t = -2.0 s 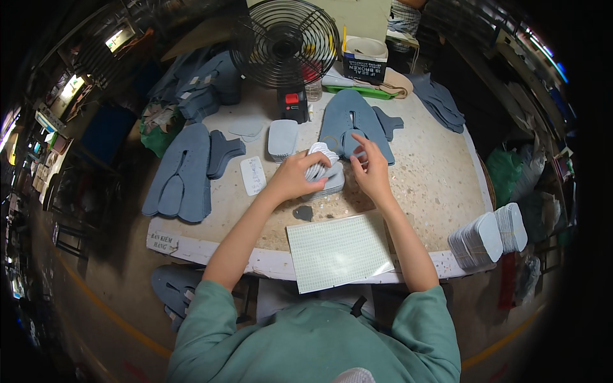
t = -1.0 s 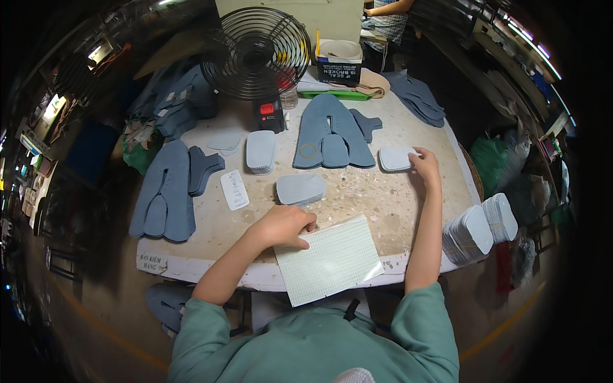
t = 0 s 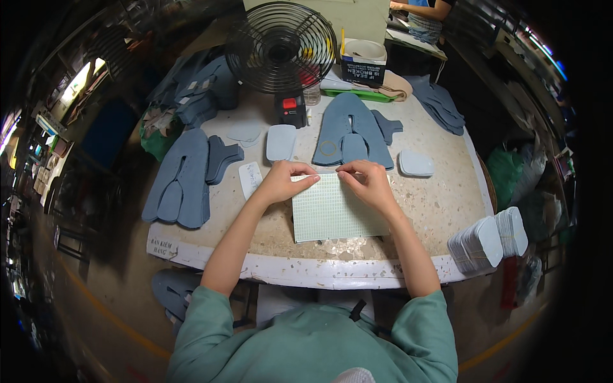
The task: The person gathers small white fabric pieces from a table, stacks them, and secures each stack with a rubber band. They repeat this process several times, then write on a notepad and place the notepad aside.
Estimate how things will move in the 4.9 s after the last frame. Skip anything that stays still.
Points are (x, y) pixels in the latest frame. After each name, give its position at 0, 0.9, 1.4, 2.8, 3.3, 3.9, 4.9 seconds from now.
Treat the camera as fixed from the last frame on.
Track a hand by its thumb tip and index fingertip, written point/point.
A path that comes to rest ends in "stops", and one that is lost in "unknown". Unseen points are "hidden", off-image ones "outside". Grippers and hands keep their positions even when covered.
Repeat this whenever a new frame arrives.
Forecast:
pale green gridded sticker sheet: (339, 207) (341, 214) (340, 215) (340, 217) (343, 222) (340, 249) (340, 249)
left hand: (317, 180)/(315, 178) (319, 182)/(319, 182) (321, 183)/(320, 183) (320, 184)/(320, 185) (321, 190)/(325, 190) (321, 200)/(321, 172) (319, 190)/(319, 167)
right hand: (342, 175)/(340, 171) (334, 181)/(332, 169) (336, 176)/(339, 159) (332, 185)/(329, 158) (329, 190)/(324, 161) (337, 183)/(339, 181) (347, 173)/(344, 164)

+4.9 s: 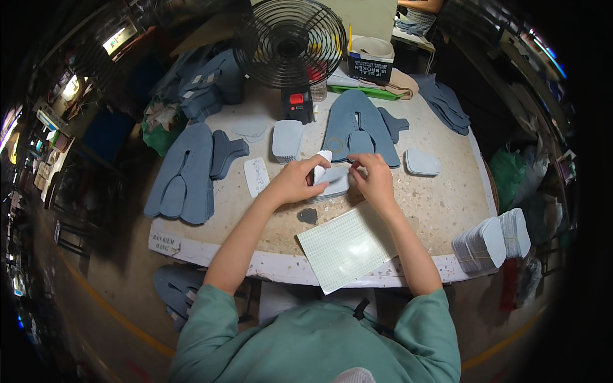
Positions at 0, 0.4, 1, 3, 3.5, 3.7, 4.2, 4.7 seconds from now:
pale green gridded sticker sheet: (347, 246) (347, 246) (347, 246) (347, 246) (347, 246) (347, 246) (352, 242) (355, 212)
left hand: (325, 187)/(326, 164) (326, 186)/(332, 168) (327, 189)/(329, 171) (322, 184)/(328, 168) (323, 188)/(327, 172) (324, 187)/(329, 158) (320, 229)/(313, 217) (334, 187)/(331, 185)
right hand: (353, 170)/(351, 161) (350, 170)/(346, 145) (354, 173)/(351, 141) (357, 171)/(352, 134) (354, 165)/(352, 144) (348, 157)/(336, 157) (418, 135)/(416, 125) (389, 148)/(387, 143)

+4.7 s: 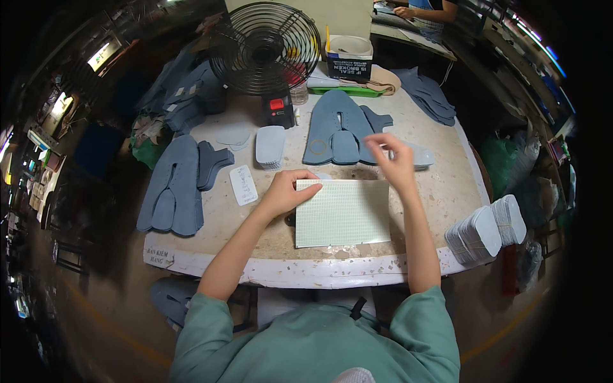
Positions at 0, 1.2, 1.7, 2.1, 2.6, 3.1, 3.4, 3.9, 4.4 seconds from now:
pale green gridded sticker sheet: (342, 213) (346, 218) (340, 238) stops
stack of small white fabric pieces: (322, 176) (322, 176) (315, 189) (316, 185) (315, 185) (317, 183) (319, 181) (344, 165) (410, 148)
left hand: (319, 190)/(317, 188) (318, 185)/(320, 190) (318, 201)/(318, 179) (317, 197)/(317, 178) (315, 195)/(317, 182) (316, 197)/(316, 183) (316, 198)/(315, 181) (308, 172)/(309, 161) (308, 174)/(311, 170)
right hand: (372, 146)/(370, 140) (327, 179)/(324, 164) (328, 183)/(331, 181) (332, 183)/(332, 182) (333, 185)/(325, 165) (331, 182)/(325, 160) (333, 170)/(332, 157) (358, 153)/(356, 139) (422, 149)/(430, 156)

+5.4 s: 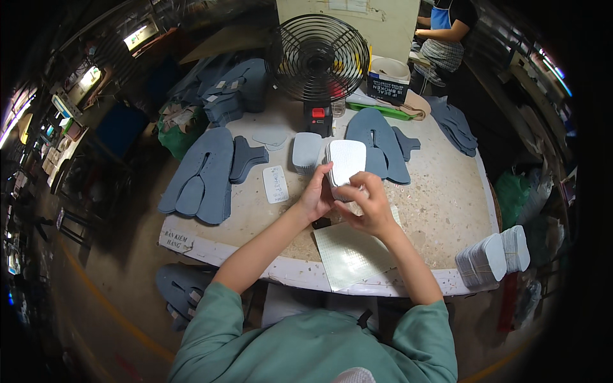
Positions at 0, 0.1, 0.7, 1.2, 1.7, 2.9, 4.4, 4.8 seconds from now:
stack of small white fabric pieces: (346, 165) (344, 166) (344, 171) (353, 190) (348, 185) (334, 169) (347, 165) (506, 239)
yellow rubber band: (352, 158) (352, 158) (352, 158) (352, 158) hidden (359, 151) (347, 174) (505, 236)
left hand: (330, 161)/(348, 163) (333, 165)/(344, 162) (350, 181)/(343, 169) (344, 205)/(341, 174) (344, 204)/(338, 169) (334, 177)/(334, 165) (347, 185)/(341, 162) (321, 240)/(316, 220)
right hand: (345, 200)/(342, 184) (353, 186)/(361, 165) (363, 176)/(361, 166) (382, 163)/(367, 160) (360, 162)/(350, 159) (349, 165)/(338, 140) (355, 197)/(371, 169) (514, 253)/(514, 250)

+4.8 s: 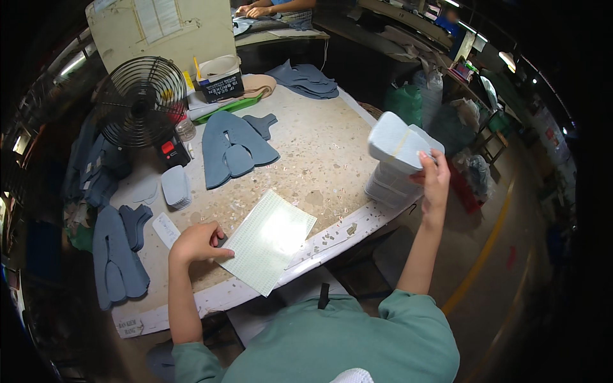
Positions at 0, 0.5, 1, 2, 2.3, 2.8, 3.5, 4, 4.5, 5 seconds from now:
pale green gridded sticker sheet: (266, 240) (265, 230) (261, 219) (270, 216) (272, 217) (270, 215) (282, 221) stops
stack of pale grey fabric pieces: (176, 187) (176, 187) (176, 187) (176, 187) (176, 187) (176, 187) (197, 206) (193, 206) (201, 203) (203, 207)
yellow rubber band: (400, 144) (408, 156) stops
left hand: (231, 255)/(218, 240) (227, 225)/(223, 219) (221, 200)/(225, 199) (225, 203)/(231, 203) (228, 205)/(234, 206) (189, 183)/(188, 180) (186, 194)/(173, 195) (236, 240)/(238, 225) (191, 195)/(192, 186) (214, 216)/(204, 193)
right hand: (419, 152)/(419, 149) (425, 153)/(426, 152) (230, 190)/(227, 188) (232, 198)/(223, 186) (232, 201)/(214, 184) (235, 189)/(228, 160) (236, 216)/(218, 197) (236, 213)/(217, 196) (224, 191)/(225, 188) (215, 198)/(215, 194)

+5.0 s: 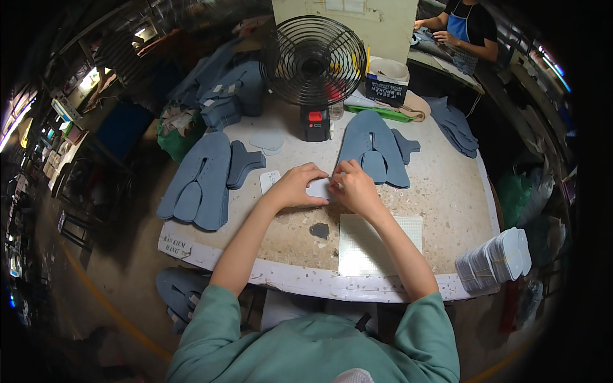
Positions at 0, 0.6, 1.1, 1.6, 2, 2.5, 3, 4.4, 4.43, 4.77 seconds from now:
pale green gridded sticker sheet: (380, 245) (380, 245) (380, 245) (380, 245) (380, 245) (380, 245) (380, 245) (375, 241) (370, 237) (342, 216)
left hand: (325, 203)/(327, 177) (324, 206)/(330, 161) (323, 198)/(328, 169) (321, 195)/(323, 175) (321, 199)/(320, 180) (322, 193)/(324, 177) (322, 198)/(324, 180) (352, 213)/(354, 206) (350, 210)/(352, 204) (310, 186)/(311, 185)
right hand: (335, 187)/(337, 184) (335, 183)/(343, 171) (339, 180)/(342, 176) (337, 184)/(337, 169) (340, 178)/(341, 169) (341, 183)/(340, 167) (342, 183)/(342, 170) (401, 150)/(403, 141) (405, 147)/(406, 138) (387, 175)/(378, 166)

